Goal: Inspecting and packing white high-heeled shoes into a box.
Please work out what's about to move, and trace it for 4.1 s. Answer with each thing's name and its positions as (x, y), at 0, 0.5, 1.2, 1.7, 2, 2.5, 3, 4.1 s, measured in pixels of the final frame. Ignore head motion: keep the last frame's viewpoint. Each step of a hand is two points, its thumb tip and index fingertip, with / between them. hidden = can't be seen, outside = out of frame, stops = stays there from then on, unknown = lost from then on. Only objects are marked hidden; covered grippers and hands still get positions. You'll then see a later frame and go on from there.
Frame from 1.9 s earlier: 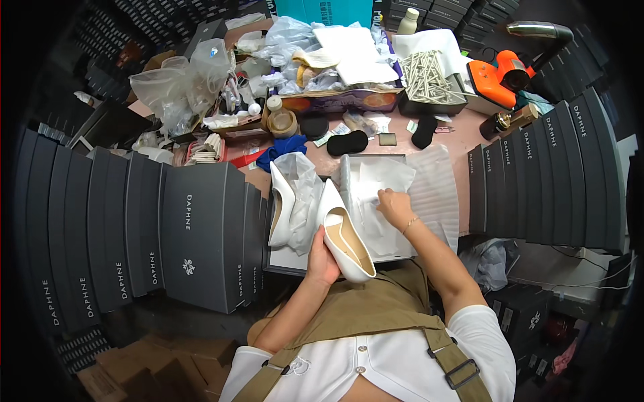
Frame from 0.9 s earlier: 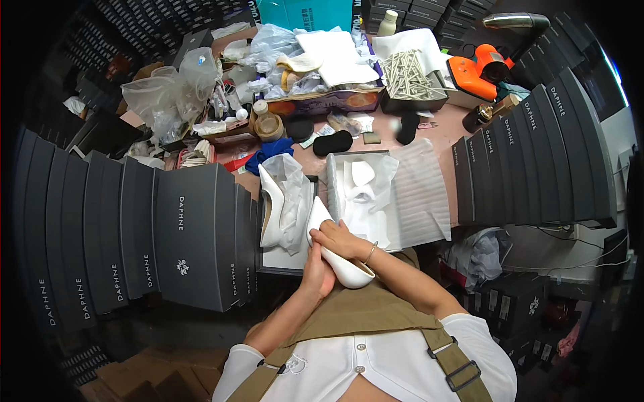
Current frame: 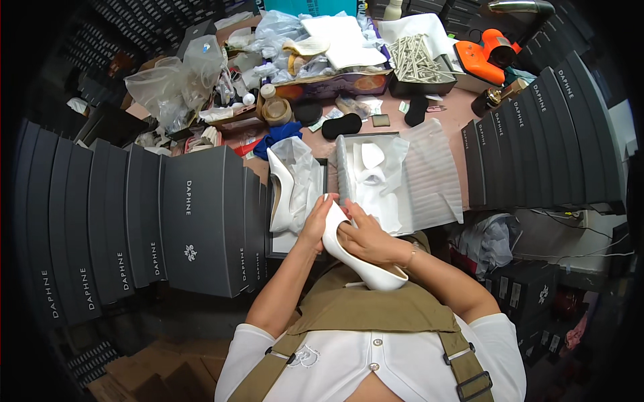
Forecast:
white high-heeled shoe: (350, 253) (352, 255) (347, 248) (338, 248) (346, 233) (343, 214) (350, 222) (348, 227)
white molded toe insert: (372, 155) (372, 155) (372, 155) (372, 155) (372, 155) (365, 151) (342, 205) (342, 205)
left hand: (327, 195)/(337, 196) (332, 202)/(339, 203) (324, 198)/(335, 203) (311, 191)/(324, 194) (318, 225)/(344, 219) (314, 204)/(343, 198) (321, 210)/(347, 204) (335, 223)/(345, 220)
right hand: (347, 241)/(345, 228) (343, 236)/(346, 225) (360, 264)/(343, 252) (317, 242)/(322, 227) (338, 239)/(338, 234) (374, 162)/(374, 161) (352, 225)/(354, 222) (360, 203)/(347, 168)

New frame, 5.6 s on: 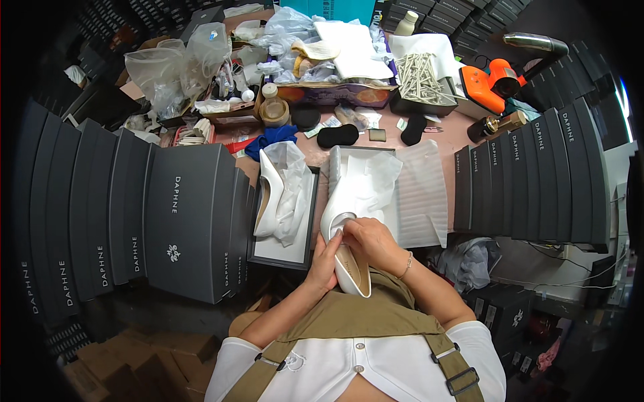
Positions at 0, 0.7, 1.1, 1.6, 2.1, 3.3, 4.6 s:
white high-heeled shoe: (345, 245) (342, 226) (335, 218) (301, 241) (312, 249) (321, 253) (326, 250)
left hand: (339, 231)/(339, 221) (334, 224)/(340, 211) (326, 216)/(326, 193) (309, 236)/(339, 237) (312, 250)/(327, 245) (319, 258)/(328, 253) (325, 256)/(338, 251)
right hand: (349, 240)/(352, 236) (353, 207)/(356, 174) (343, 226)/(355, 183) (330, 244)/(322, 226) (340, 263)/(331, 241) (334, 262)/(327, 250) (340, 266)/(332, 255)

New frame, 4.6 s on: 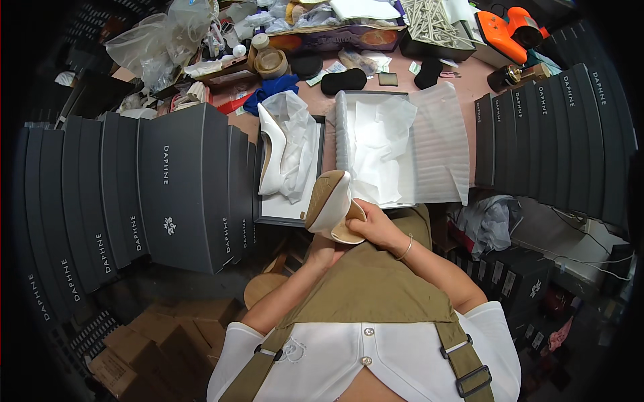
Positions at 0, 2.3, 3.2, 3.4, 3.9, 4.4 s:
white high-heeled shoe: (334, 207) (381, 175) (365, 176) (367, 178) (353, 180) (345, 192)
left hand: (332, 213)/(348, 207) (357, 206)/(356, 200) (354, 170)/(334, 141) (357, 170)/(342, 141) (345, 169)/(330, 143) (337, 162)/(313, 129)
right hand: (349, 224)/(340, 212) (413, 172)/(369, 168) (395, 191)/(362, 193) (396, 194)/(361, 200) (402, 192)/(359, 203) (369, 240)/(367, 200)

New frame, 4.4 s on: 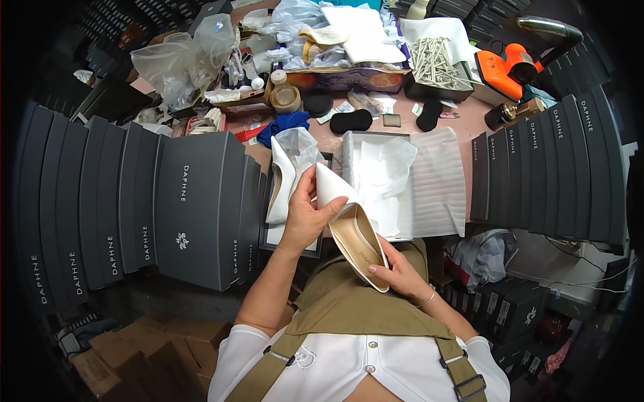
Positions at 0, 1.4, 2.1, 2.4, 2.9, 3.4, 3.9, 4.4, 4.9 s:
white high-heeled shoe: (349, 224) (343, 226) (341, 227) (340, 228) (341, 235) (352, 220) (369, 203) (362, 222) (315, 301)
small white wiping cloth: hidden hidden hidden hidden hidden (444, 158) (426, 147) (459, 132) (379, 275)
translucent ribbed foam sheet: (439, 183) (439, 183) (439, 183) (439, 183) (439, 183) (431, 199) stops
left hand: (344, 197)/(322, 166) (323, 204)/(316, 170) (320, 202)/(316, 172) (320, 201)/(316, 172) (335, 199)/(332, 177) (348, 191)/(349, 172) (372, 176)/(374, 161) (368, 206)/(364, 166) (344, 298)/(363, 254)
right hand: (369, 268)/(369, 233) (366, 269)/(364, 234) (365, 270)/(363, 234) (365, 271)/(362, 234) (378, 255)/(363, 235) (409, 150)/(415, 141) (424, 150)/(426, 142) (469, 129)/(470, 127) (384, 282)/(385, 275)

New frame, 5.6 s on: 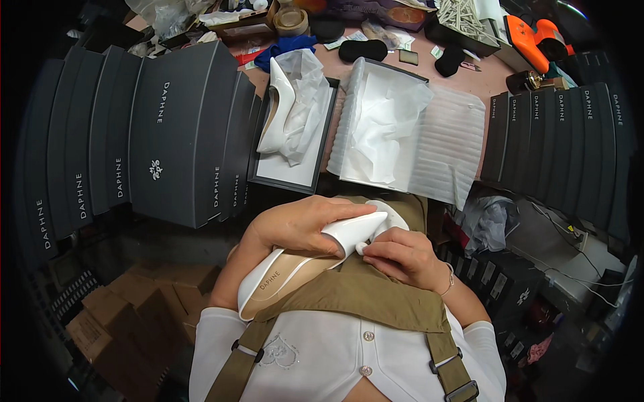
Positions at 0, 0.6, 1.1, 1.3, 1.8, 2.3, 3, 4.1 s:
white high-heeled shoe: (310, 257) (310, 259) (310, 260) (312, 260) (317, 245) (312, 177) (312, 197) (320, 201)
small white wiping cloth: (387, 221) (395, 226) (396, 223) (401, 228) (395, 228) (368, 188) (333, 170) hidden
left hand: (337, 255)/(373, 206) (339, 261)/(375, 213) (344, 264)/(379, 218) (344, 265)/(379, 217) (341, 249)/(375, 199) (328, 169)/(332, 99) (333, 185)/(335, 118) (340, 189)/(345, 125)
right hand: (370, 261)/(368, 250) (376, 268)/(365, 254) (373, 264)/(363, 251) (374, 264)/(366, 251) (384, 256)/(379, 247) (365, 197)/(367, 185) (343, 185)/(339, 171) (352, 188)/(351, 177)

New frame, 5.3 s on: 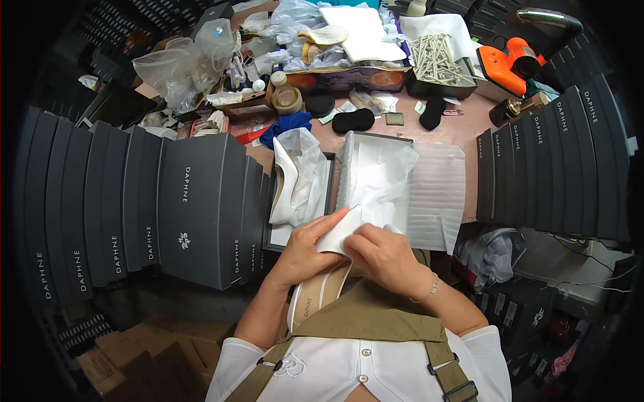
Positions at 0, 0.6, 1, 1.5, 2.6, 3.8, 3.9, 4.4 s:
white high-heeled shoe: (325, 263) (325, 264) (325, 271) (330, 293) (332, 283) (319, 199) (324, 204) (331, 212)
small white wiping cloth: hidden (365, 252) (347, 248) (388, 272) (395, 268) (374, 230) (375, 233) (412, 164)
left hand: (344, 256)/(346, 206) (343, 258)/(345, 207) (348, 268)/(351, 220) (353, 296)/(375, 253) (352, 284)/(368, 240) (316, 172)/(279, 140) (320, 178)/(284, 147) (329, 189)/(297, 161)
right hand: (358, 253)/(354, 246) (368, 254)/(366, 247) (359, 258)/(353, 250) (380, 295)/(378, 287) (380, 294)/(376, 287) (365, 231)/(356, 213) (364, 235)/(355, 219) (409, 164)/(409, 159)

